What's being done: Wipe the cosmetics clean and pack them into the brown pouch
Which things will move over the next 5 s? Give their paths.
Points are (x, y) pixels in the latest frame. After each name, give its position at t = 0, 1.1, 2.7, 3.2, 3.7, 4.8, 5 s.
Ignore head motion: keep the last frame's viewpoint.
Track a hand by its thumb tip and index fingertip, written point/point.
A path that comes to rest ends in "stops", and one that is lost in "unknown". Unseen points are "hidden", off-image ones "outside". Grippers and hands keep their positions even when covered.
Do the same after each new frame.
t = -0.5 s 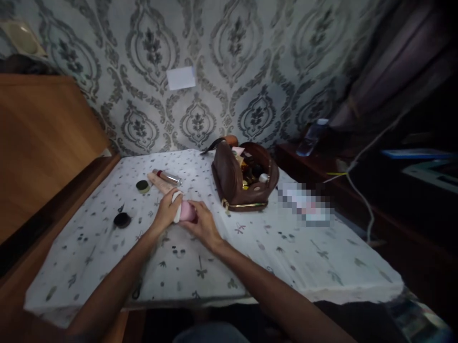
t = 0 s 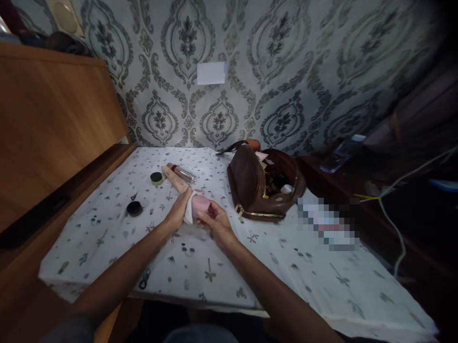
white wipe: (189, 209) hidden (195, 214) (191, 218) (197, 216) (196, 204) (192, 203)
right hand: (196, 212)/(198, 202) (202, 204)/(199, 201) (206, 203)/(200, 201) (207, 200)/(200, 200) (208, 198)/(197, 200) (214, 200)/(207, 200) (210, 202)/(206, 205)

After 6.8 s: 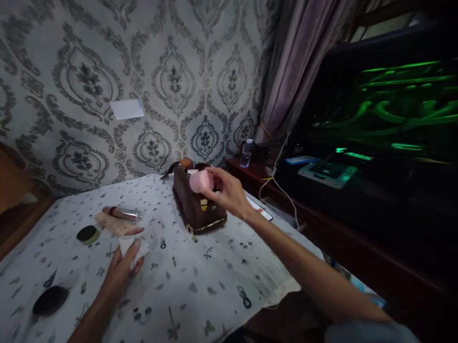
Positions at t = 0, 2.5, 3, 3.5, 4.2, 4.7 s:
pink cosmetic jar: (201, 181) (205, 193) stops
white wipe: (131, 248) hidden (140, 248) (140, 245) (133, 242) (99, 227)
green-lidded jar: (88, 234) (88, 234) (88, 234) (88, 234) (88, 234) (119, 240)
right hand: (201, 190)/(201, 171) (191, 167)/(189, 170) (187, 172)/(186, 174) (193, 158)/(188, 158) (194, 210)/(189, 209) (146, 259)/(145, 260)

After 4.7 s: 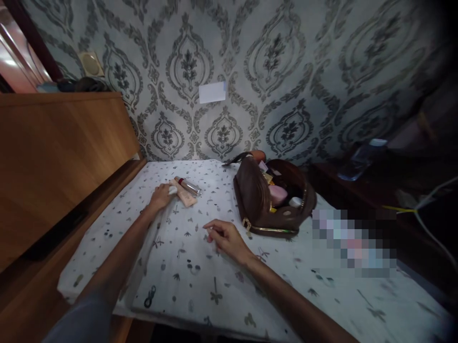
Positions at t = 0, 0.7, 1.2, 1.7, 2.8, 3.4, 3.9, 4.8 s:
white wipe: (172, 191) (210, 219) (200, 216) (214, 225) (200, 213) (202, 219) (205, 227) (282, 234)
green-lidded jar: (183, 205) (214, 229) (211, 223) (222, 229) (212, 226) (213, 219) (215, 224) (295, 187)
left hand: (173, 190)/(171, 185) (215, 219)/(213, 221) (208, 211)/(210, 216) (216, 222)/(219, 213) (208, 211)/(213, 220) (209, 213)/(212, 218) (213, 220)/(213, 224) (295, 229)/(280, 210)
right hand: (206, 231)/(203, 231) (202, 236)/(209, 230) (204, 234)/(212, 223) (207, 235)/(211, 223) (204, 238)/(209, 218) (211, 226)/(217, 217) (210, 231)/(214, 213) (297, 194)/(298, 176)

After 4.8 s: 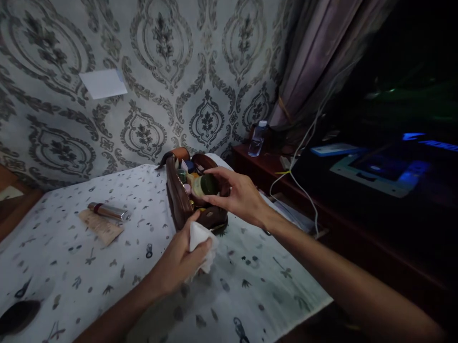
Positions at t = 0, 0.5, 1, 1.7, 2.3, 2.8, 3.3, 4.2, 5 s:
white wipe: (202, 244) (201, 253) (199, 255) (173, 247) (178, 219) (166, 255) (116, 306) (36, 313) (98, 272)
green-lidded jar: (205, 186) (205, 204) (203, 206) stops
black-lidded jar: (19, 315) (19, 315) (19, 315) (19, 315) (19, 315) (19, 315) (19, 315) hidden (119, 267)
left hand: (209, 236)/(200, 212) (206, 256)/(205, 219) (205, 256)/(202, 219) (164, 244)/(185, 215) (165, 220)/(188, 198) (149, 263)/(174, 230) (105, 320)/(122, 291) (13, 331)/(41, 294) (107, 260)/(123, 242)
right hand: (204, 196)/(202, 175) (209, 212)/(198, 201) (209, 212)/(201, 204) (211, 231)/(204, 228) (223, 242)/(207, 229) (228, 228)/(217, 218) (170, 263)/(161, 264) (70, 325)/(64, 321) (100, 293)/(112, 265)

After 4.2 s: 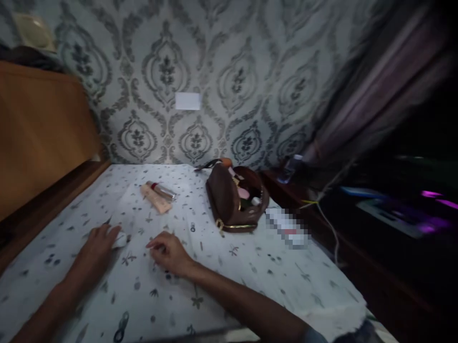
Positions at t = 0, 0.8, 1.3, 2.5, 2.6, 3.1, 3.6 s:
white wipe: (119, 240) (178, 223) (181, 226) (174, 222) (173, 223) (177, 227) (180, 228)
black-lidded jar: hidden (186, 227) (191, 219) (186, 226) (182, 229) (184, 225) (190, 223)
left hand: (108, 246)/(122, 230) (187, 217)/(191, 211) (186, 217)/(188, 204) (181, 215)/(183, 210) (182, 215)/(185, 212) (183, 214)/(189, 216) (187, 215)/(184, 217)
right hand: (150, 253)/(146, 249) (190, 232)/(186, 222) (185, 226)/(190, 215) (180, 234)/(183, 219) (178, 238)/(182, 222) (182, 233)/(185, 220) (188, 231)/(194, 220)

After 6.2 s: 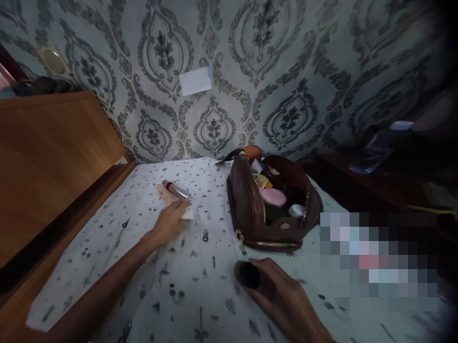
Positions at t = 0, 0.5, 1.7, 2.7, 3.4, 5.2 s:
white wipe: (187, 212) (185, 199) hidden (159, 220) hidden (179, 265)
black-lidded jar: (248, 274) (204, 246) hidden (183, 266) stops
silver bottle with red band: (177, 191) (170, 186) (203, 228) (202, 225) (201, 266) (201, 291)
left hand: (179, 218)/(192, 205) (181, 202)/(190, 194) unknown
right hand: (250, 281)/(246, 264) (203, 257)/(203, 241) (206, 236)/(199, 225) (196, 250)/(199, 238) (189, 251)/(179, 262) (182, 257)/(183, 263)

